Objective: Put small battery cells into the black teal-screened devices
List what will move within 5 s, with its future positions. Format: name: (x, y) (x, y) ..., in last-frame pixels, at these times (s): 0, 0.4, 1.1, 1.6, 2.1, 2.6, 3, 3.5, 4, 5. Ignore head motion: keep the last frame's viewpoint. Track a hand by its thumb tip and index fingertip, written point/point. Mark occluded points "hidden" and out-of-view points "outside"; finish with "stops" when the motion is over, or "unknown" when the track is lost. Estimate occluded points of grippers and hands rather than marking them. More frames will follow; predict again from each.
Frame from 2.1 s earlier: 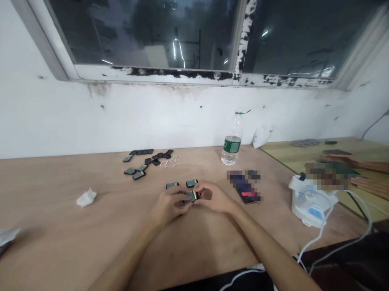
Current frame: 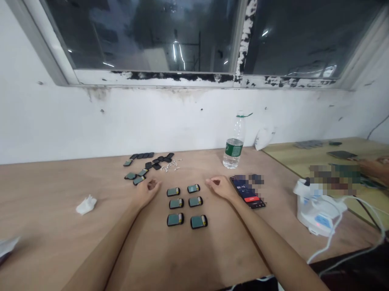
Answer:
black teal-screened device: (173, 192) (173, 192) (169, 190) (184, 194) (186, 197) (184, 191) (176, 190) hidden hidden hidden
small gold battery cell: (177, 191) (177, 191) (173, 188) (188, 193) (191, 196) (199, 185) (211, 186) hidden hidden (212, 188)
small gold battery cell: (198, 188) (198, 188) (198, 188) (198, 188) (198, 188) (198, 188) (198, 188) (197, 188) (198, 192) (212, 180)
left hand: (160, 182)/(156, 186) (164, 184)/(164, 187) (171, 192)/(170, 190) (182, 200)/(184, 196) (185, 203)/(187, 198) (181, 195)/(183, 191) (176, 192)/(172, 191) (194, 192)/(192, 188) (193, 196)/(195, 194) (193, 190)/(192, 189)
right hand: (206, 181)/(209, 188) (205, 184)/(205, 188) (209, 181)/(204, 180) (193, 199)/(190, 192) (190, 203)/(191, 195) (198, 187)/(198, 186) (214, 188)/(212, 187) (216, 181)/(211, 182) (199, 198)/(198, 191) (211, 181)/(210, 181)

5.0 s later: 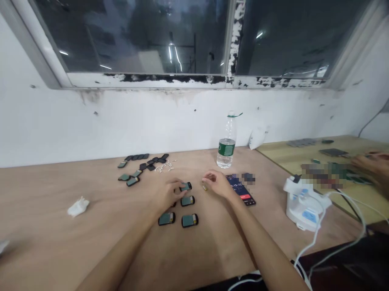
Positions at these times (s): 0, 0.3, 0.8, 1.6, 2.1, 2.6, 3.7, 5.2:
black teal-screened device: (170, 204) (170, 204) hidden hidden hidden hidden (170, 202) (179, 200)
small gold battery cell: (191, 200) (191, 200) (192, 198) (191, 199) (192, 198) (192, 195) (204, 186) hidden
small gold battery cell: hidden hidden hidden hidden hidden hidden (173, 202) (186, 199)
left hand: (185, 190)/(185, 188) (186, 190)/(186, 187) (189, 198)/(189, 201) (189, 204)/(191, 204) (190, 205)/(190, 204) (190, 205)/(191, 204) (170, 204)/(170, 205) (177, 204)/(178, 202)
right hand: (203, 180)/(202, 180) (208, 183)/(205, 186) (213, 169)/(208, 172) (191, 202)/(192, 198) (195, 196)/(193, 196) (193, 198)/(190, 196) (205, 186)/(203, 188) (179, 209)/(185, 197)

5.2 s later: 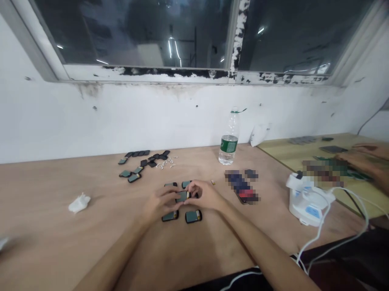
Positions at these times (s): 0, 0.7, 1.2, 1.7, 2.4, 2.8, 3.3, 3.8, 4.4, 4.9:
black teal-screened device: (182, 196) (168, 199) (171, 198) stops
black teal-screened device: (170, 216) (170, 216) (170, 216) (172, 213) (177, 202) (179, 197) (180, 197) (174, 202) (171, 210) (171, 212)
small gold battery cell: (188, 195) (202, 182) (204, 184) hidden hidden hidden hidden hidden hidden hidden
small gold battery cell: (176, 214) (176, 214) (176, 214) (176, 213) (182, 201) (184, 195) (186, 193) (203, 180) (209, 174) hidden
left hand: (180, 200)/(181, 198) (169, 200)/(165, 200) (171, 201)/(169, 197) (175, 220)/(175, 220) (178, 208)/(179, 205) (180, 201)/(182, 199) (180, 203)/(183, 201) (175, 206)/(174, 204) (177, 214)/(178, 206) (190, 216)/(190, 212)
right hand: (183, 204)/(188, 193) (203, 183)/(202, 183) (206, 183)/(204, 185) (202, 183)/(200, 186) (187, 198)/(182, 195) (184, 202)/(185, 194) (186, 203)/(189, 196) (204, 182)/(203, 180) (210, 174)/(208, 175) (202, 181)/(200, 182)

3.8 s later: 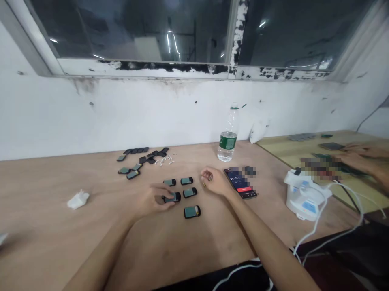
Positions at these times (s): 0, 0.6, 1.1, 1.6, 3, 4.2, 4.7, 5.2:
black teal-screened device: (172, 198) (169, 206) (169, 207) stops
black teal-screened device: (192, 212) (192, 212) (190, 210) (180, 192) (190, 207) stops
small gold battery cell: (202, 176) (208, 171) hidden hidden hidden hidden (211, 179) hidden
small gold battery cell: (197, 211) (197, 211) (196, 208) (185, 190) (200, 182) (210, 174) (213, 178) hidden
left hand: (174, 202)/(173, 200) (176, 210)/(177, 202) (189, 212)/(189, 207) (180, 196)/(179, 193) (190, 214)/(190, 209) (164, 180)/(164, 185) (166, 181)/(168, 180) (167, 185)/(169, 183)
right hand: (203, 178)/(201, 177) (209, 171)/(206, 171) (200, 177)/(198, 178) (185, 197)/(184, 189) (200, 183)/(200, 184) (209, 173)/(208, 174) (220, 163)/(220, 158) (208, 185)/(199, 179)

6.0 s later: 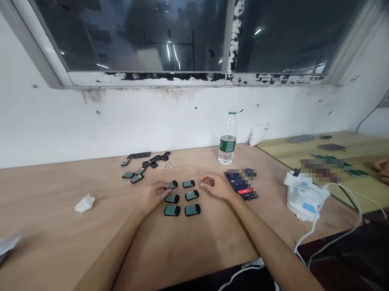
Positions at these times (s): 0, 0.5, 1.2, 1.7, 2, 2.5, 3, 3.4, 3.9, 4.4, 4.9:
black teal-screened device: (171, 185) (183, 194) (182, 192) (182, 191) (183, 191) (170, 185) stops
small gold battery cell: (201, 183) (189, 189) (187, 189) (187, 189) (186, 190) (173, 184) hidden hidden hidden hidden hidden
small gold battery cell: hidden hidden hidden hidden hidden hidden (204, 185) (199, 181) (194, 185) (193, 185) (191, 182)
left hand: (171, 188)/(170, 188) (182, 199)/(183, 198) (179, 196)/(181, 195) (180, 196)/(180, 194) (180, 196)/(180, 195) (170, 187)/(168, 187) (183, 185)/(185, 182) (185, 188)/(186, 186) (190, 194)/(193, 192) (188, 191)/(188, 189) (187, 186)/(187, 184)
right hand: (201, 184)/(199, 182) (188, 189)/(189, 187) (187, 192)/(187, 188) (188, 195)/(187, 192) (187, 196)/(184, 192) (213, 186)/(205, 183) (203, 188)/(201, 186) (198, 183)/(197, 180) (193, 188)/(191, 183) (193, 193)/(189, 181) (207, 180)/(200, 175)

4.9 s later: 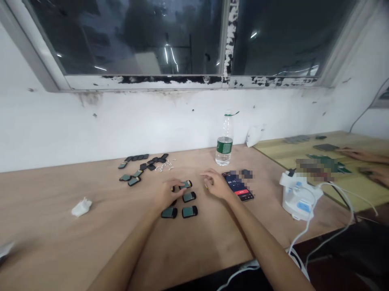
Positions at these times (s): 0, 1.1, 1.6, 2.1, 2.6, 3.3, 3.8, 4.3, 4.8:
left hand: (185, 187)/(184, 186) (188, 201)/(189, 199) (189, 202)/(190, 202) (190, 202)/(190, 203) (189, 187)/(189, 189) (190, 186)/(190, 189) (188, 186)/(189, 189) (188, 185)/(189, 188) (177, 187)/(177, 191)
right hand: (205, 181)/(198, 177) (194, 192)/(191, 191) (192, 193)/(194, 196) (193, 192)/(196, 200) (209, 187)/(204, 185) stops

